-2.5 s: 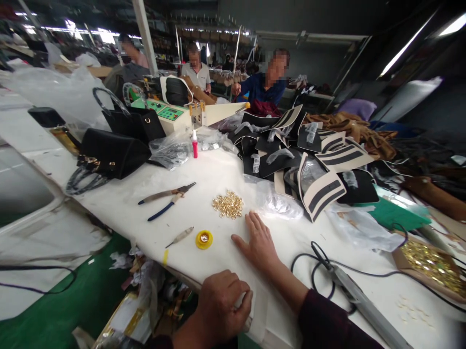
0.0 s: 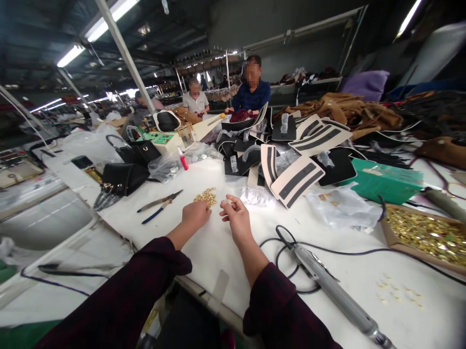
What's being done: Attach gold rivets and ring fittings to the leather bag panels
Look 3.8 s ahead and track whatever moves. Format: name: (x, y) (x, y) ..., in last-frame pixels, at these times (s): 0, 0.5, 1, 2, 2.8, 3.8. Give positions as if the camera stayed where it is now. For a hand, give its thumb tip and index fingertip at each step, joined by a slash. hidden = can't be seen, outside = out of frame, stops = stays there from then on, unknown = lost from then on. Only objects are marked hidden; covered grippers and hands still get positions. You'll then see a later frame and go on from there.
small white-handled screwdriver: (227, 204) (197, 224) (192, 228) (187, 225) (185, 230) (189, 221)
left hand: (210, 210)/(208, 212) (194, 234)/(194, 234) (183, 239)/(184, 234) (177, 250)/(181, 252) (184, 258)/(187, 255) (174, 250)/(177, 248)
right hand: (222, 201)/(226, 197) (190, 233)/(193, 222) (184, 241)/(184, 225) (177, 227)/(180, 227) (177, 232)/(177, 230) (183, 219)/(185, 221)

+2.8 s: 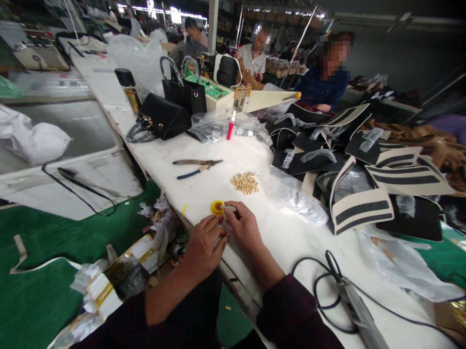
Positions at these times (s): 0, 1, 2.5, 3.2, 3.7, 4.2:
small white-handled screwdriver: (229, 208) (240, 203) (250, 212) (277, 202) (288, 199) (289, 200)
left hand: (224, 238)/(228, 236) (223, 229)/(225, 227) (222, 228)/(223, 225) (233, 220)/(234, 214) (255, 195)/(252, 194) (258, 197)/(258, 199)
right hand: (226, 209)/(223, 206) (242, 201)/(237, 201) (255, 202)/(249, 212) (285, 197)/(279, 199) (298, 196)/(291, 197) (298, 197)/(291, 197)

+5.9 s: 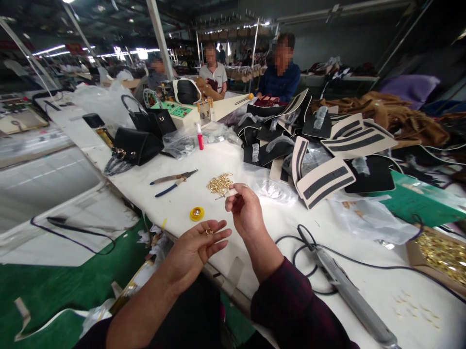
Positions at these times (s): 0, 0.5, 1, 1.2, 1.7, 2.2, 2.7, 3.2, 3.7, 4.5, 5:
small white-handled screwdriver: (230, 193) (223, 197) (219, 199) (220, 200) (216, 203) (213, 208) (212, 210) (211, 210) (215, 207) (237, 197) (244, 194)
gold ring fitting: (208, 232) (207, 225) (201, 221) (200, 224) (202, 226) (201, 225) (202, 225) (202, 225) (203, 229) (203, 236) (202, 238)
left hand: (219, 232)/(217, 225) (207, 219)/(213, 219) (199, 220)/(203, 216) (198, 221)/(202, 217) (204, 226)/(201, 222) (207, 228)/(197, 217) (207, 227)/(194, 209) (205, 228)/(198, 227) (205, 229)/(200, 229) (201, 237)/(202, 235) (222, 194)/(221, 193)
right hand: (235, 185)/(231, 189) (229, 187)/(224, 192) (222, 190)/(219, 197) (223, 190)/(219, 196) (218, 194)/(216, 200) (213, 198)/(213, 206) (211, 199)/(211, 209) (209, 201)/(210, 212) (215, 198)/(215, 208) (240, 191)/(238, 194) (247, 188)/(245, 191)

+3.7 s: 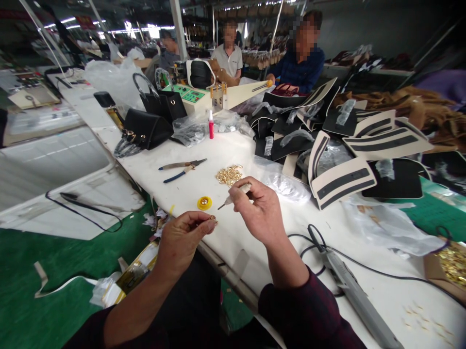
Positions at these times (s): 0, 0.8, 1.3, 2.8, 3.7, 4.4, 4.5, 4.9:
small white-handled screwdriver: (231, 199) (249, 190) (256, 187) (215, 196) (211, 202) (206, 202) stops
gold ring fitting: (213, 219) (210, 226) stops
left hand: (217, 220)/(210, 219) (209, 226)/(210, 224) (232, 185)/(230, 185) (198, 220)/(197, 218) (199, 224)/(197, 224) (194, 220)/(192, 219) stops
right hand: (231, 188)/(230, 199) (253, 184)/(250, 187) (261, 181)/(257, 184) (213, 194)/(212, 197) (208, 202)/(205, 198) (208, 193)/(208, 202) stops

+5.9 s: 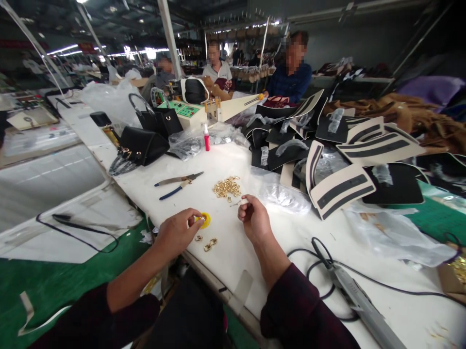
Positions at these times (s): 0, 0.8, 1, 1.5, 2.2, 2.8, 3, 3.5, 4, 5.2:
small white-handled screwdriver: (242, 202) (258, 195) (251, 196) (218, 215) (217, 218) (215, 219) (220, 215) (236, 205) (232, 207) (213, 211)
gold ring fitting: hidden (231, 198) (223, 201) (205, 227) (206, 229) (206, 232) (207, 230) (198, 237) (201, 243) (199, 238)
left hand: (203, 220)/(202, 217) (234, 201)/(232, 202) (227, 206)/(226, 203) (210, 231)/(209, 227) (208, 234)/(209, 227) (206, 235)/(208, 229) (206, 235)/(208, 228) (198, 233)/(197, 231) (201, 245)/(203, 241) (215, 192)/(218, 188)
right hand: (247, 196)/(245, 198) (264, 190)/(261, 192) (257, 190)/(253, 192) (221, 205)/(219, 212) (217, 210)/(216, 217) (208, 218)/(210, 227) (221, 204)/(220, 213) (239, 198)/(236, 202) (232, 200)/(231, 204) (208, 212)/(207, 212)

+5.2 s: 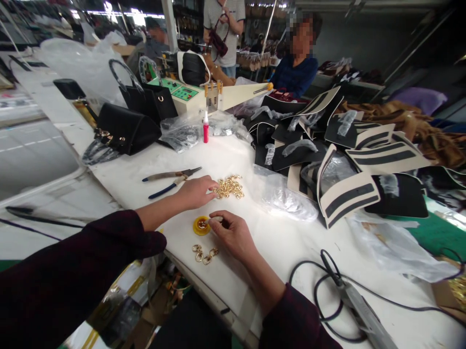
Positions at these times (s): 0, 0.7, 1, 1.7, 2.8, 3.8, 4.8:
small white-handled screwdriver: (216, 219) (223, 217) (224, 216) (219, 213) (216, 219) (238, 205) (259, 198)
gold ring fitting: hidden hidden (219, 189) (191, 217) (202, 222) (209, 244) (207, 241)
left hand: (216, 194)/(219, 189) (220, 197)/(222, 196) (215, 193)/(218, 193) (194, 222)/(191, 217) (203, 227)/(200, 225) (208, 243)/(211, 247) (231, 199)/(228, 201)
right hand: (210, 220)/(207, 218) (218, 217)/(215, 216) (220, 214)/(216, 216) (223, 208)/(220, 213) (216, 215)/(215, 219) (245, 200)/(241, 206) (268, 193)/(260, 195)

